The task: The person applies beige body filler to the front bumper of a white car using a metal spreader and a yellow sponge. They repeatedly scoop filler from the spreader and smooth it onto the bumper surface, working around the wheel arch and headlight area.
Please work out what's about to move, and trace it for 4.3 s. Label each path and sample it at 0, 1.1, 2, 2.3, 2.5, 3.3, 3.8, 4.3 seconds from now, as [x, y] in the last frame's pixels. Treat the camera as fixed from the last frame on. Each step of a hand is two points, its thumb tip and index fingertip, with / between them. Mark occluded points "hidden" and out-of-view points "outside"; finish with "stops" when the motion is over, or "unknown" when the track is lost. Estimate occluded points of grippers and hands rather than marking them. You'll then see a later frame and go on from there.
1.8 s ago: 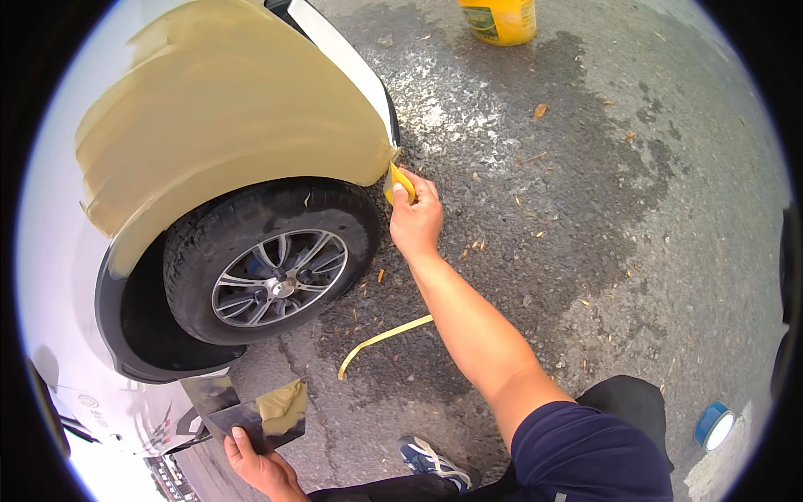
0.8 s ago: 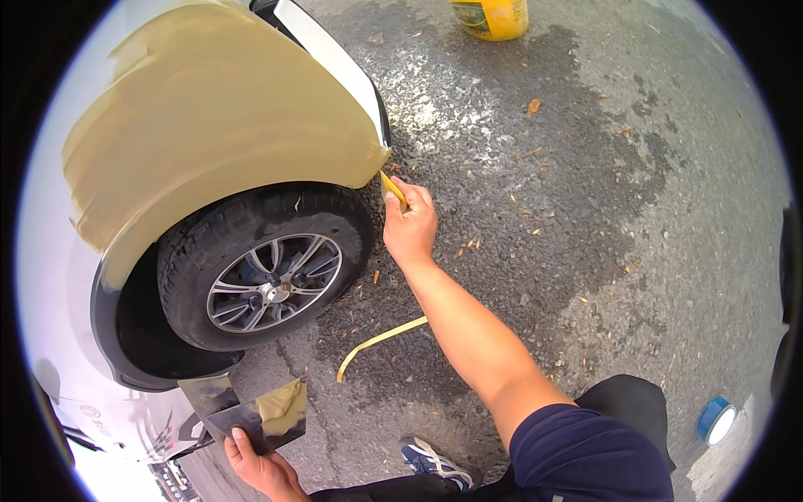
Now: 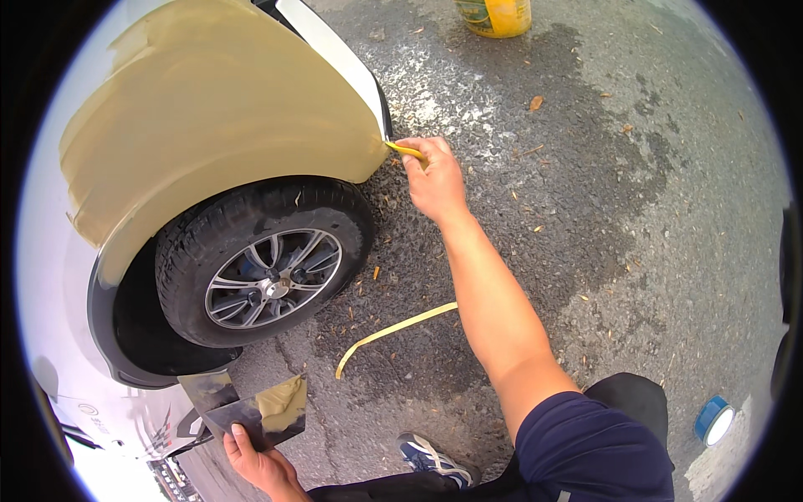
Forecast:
yellow plastic spreader: [405, 152] [414, 166] [353, 255] [275, 358] [281, 387] [334, 191] [368, 202] [312, 193]
metal scraper plates with filler: [250, 408] [251, 408] [251, 405] [240, 408] [233, 418] stops
left hand: [233, 429]/[232, 421] [231, 427]/[227, 413] [231, 426]/[227, 407] [224, 431]/[220, 412] [216, 437]/[214, 418] [215, 447]/[216, 427] stops
right hand: [407, 155]/[401, 145] [416, 161]/[417, 148] [355, 244]/[346, 234] [283, 358]/[262, 351] [285, 391]/[269, 384] [348, 184]/[339, 175] [382, 201]/[379, 191] [317, 190]/[320, 172]

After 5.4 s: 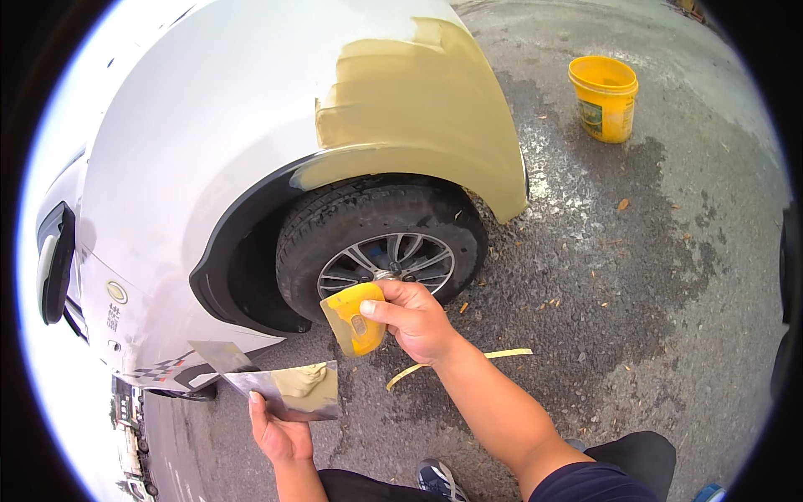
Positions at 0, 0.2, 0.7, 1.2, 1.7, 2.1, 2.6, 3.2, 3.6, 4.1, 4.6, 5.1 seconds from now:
yellow plastic spreader: [355, 318] [339, 355] [351, 359] [380, 376] [412, 322] [464, 300] [519, 306] [545, 287] [560, 236] [581, 147] [535, 178] [474, 240]
metal scraper plates with filler: [277, 385] [271, 387] [301, 383] [297, 377] [334, 383] [400, 374] [443, 348] [498, 361] [514, 353] [438, 229] [413, 190] [324, 228]
left hand: [250, 397]/[257, 377] [249, 395]/[257, 376] [278, 382]/[290, 366] [281, 375]/[294, 362] [307, 381]/[323, 367] [374, 361]/[387, 357] [419, 333]/[433, 328] [471, 342]/[485, 339] [477, 353]/[499, 332] [405, 277]/[398, 253] [411, 249]/[405, 224] [326, 295]/[316, 271]
right hand: [365, 309]/[347, 301] [347, 350]/[327, 343] [350, 340]/[334, 334] [366, 362]/[347, 358] [413, 305]/[405, 304] [467, 286]/[464, 283] [524, 291]/[523, 293] [555, 274]/[547, 275] [566, 220]/[558, 222] [586, 135]/[571, 129] [563, 218]/[523, 172] [516, 235]/[474, 209]

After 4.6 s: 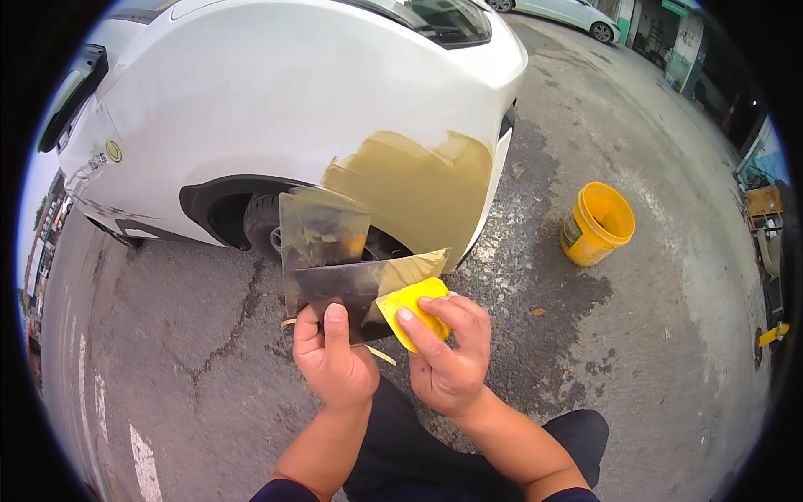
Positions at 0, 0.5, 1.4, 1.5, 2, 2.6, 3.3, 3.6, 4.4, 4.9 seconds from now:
yellow plastic spreader: [415, 314] [369, 314] [463, 294] [464, 305] [483, 272] [346, 193] [339, 172] [315, 166] [353, 183] [391, 197]
metal scraper plates with filler: [351, 276] [295, 262] [336, 329] [359, 336] [362, 356] [251, 330] [256, 317] [253, 321] [259, 314] [262, 312]
left hand: [330, 309]/[336, 292] [279, 302]/[279, 284] [326, 364]/[318, 344] [346, 369]/[338, 347] [345, 380]/[334, 365] [239, 364]/[236, 348] [242, 349]/[245, 336] [238, 354]/[241, 340] [244, 348]/[247, 335] [247, 346]/[249, 332]
right hand: [419, 338]/[403, 315] [394, 324]/[377, 303] [463, 290]/[453, 268] [465, 301]/[457, 279] [492, 256]/[478, 248] [373, 190]/[333, 193] [358, 178]/[330, 173] [336, 171]/[307, 171] [369, 188]/[341, 183] [407, 204]/[375, 196]

